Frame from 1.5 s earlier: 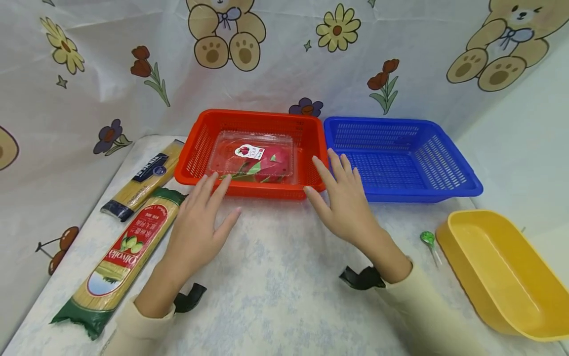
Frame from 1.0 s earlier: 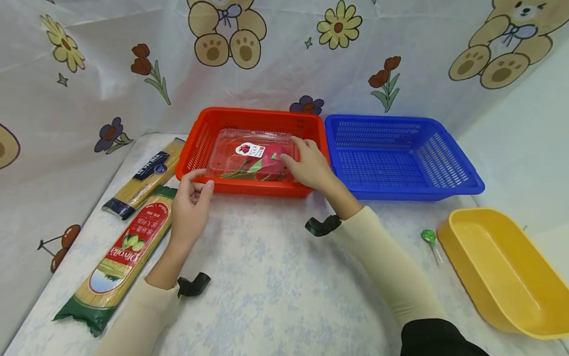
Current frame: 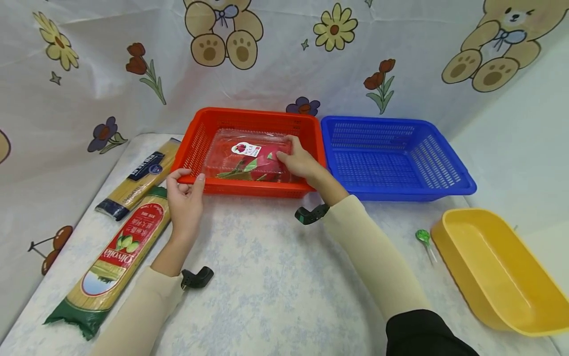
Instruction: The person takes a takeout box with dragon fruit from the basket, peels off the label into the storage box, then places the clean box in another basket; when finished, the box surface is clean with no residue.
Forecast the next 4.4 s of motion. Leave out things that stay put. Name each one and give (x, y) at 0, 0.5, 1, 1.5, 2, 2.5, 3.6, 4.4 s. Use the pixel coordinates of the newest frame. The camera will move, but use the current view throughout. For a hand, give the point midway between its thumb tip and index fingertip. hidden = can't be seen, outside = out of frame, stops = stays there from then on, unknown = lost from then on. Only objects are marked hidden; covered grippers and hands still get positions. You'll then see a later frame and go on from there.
clear plastic takeout box with dragon fruit: (249, 155) (253, 155) (264, 147) (277, 141) (281, 163) (286, 205) (297, 251) (296, 250)
white fruit label sticker: (246, 149) (251, 147) (262, 137) (279, 129) (280, 152) (284, 194) (295, 241) (294, 239)
left hand: (197, 171) (197, 171) (197, 171) (196, 171) (197, 171) (197, 171) (197, 171) (207, 178)
right hand: (284, 144) (289, 138) (305, 132) (326, 126) (334, 144) (341, 181) (344, 231) (342, 233)

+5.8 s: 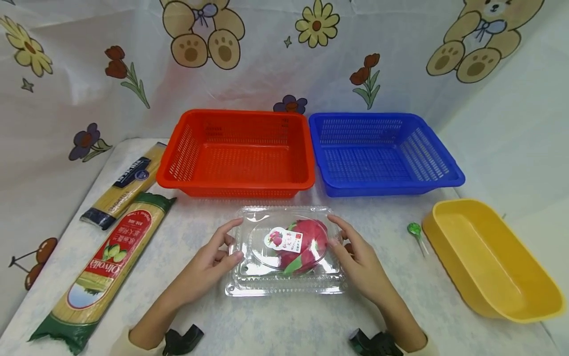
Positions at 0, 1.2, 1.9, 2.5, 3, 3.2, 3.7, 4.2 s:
white fruit label sticker: (284, 239) (285, 239) (280, 240) (285, 234) (348, 225) (388, 223) (477, 236) (471, 251)
right hand: (334, 231) (296, 245) (294, 249) (299, 236) (364, 228) (407, 230) (498, 236) (495, 255)

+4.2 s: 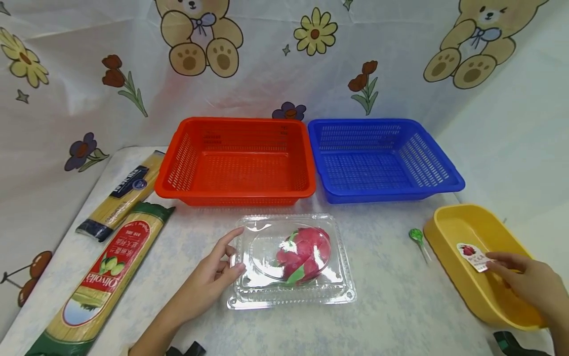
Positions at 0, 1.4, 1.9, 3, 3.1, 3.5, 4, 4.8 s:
clear plastic takeout box with dragon fruit: (290, 261) (290, 261) (290, 260) (291, 252) (289, 249) (285, 239) (321, 201) (371, 144)
left hand: (247, 248) (248, 249) (248, 248) (258, 230) (255, 230) (249, 223) (277, 179) (328, 117)
right hand: (497, 259) (464, 192) (462, 182) stops

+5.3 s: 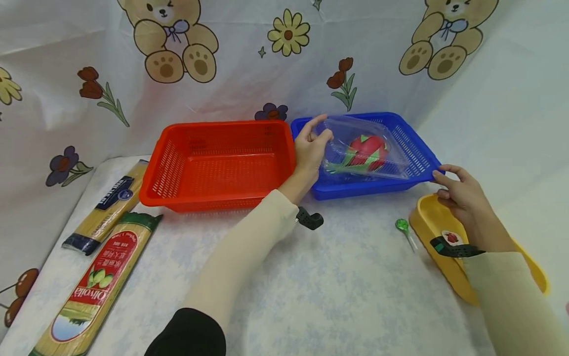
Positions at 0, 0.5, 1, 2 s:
left hand: (333, 122) (340, 121) (345, 126) (345, 142)

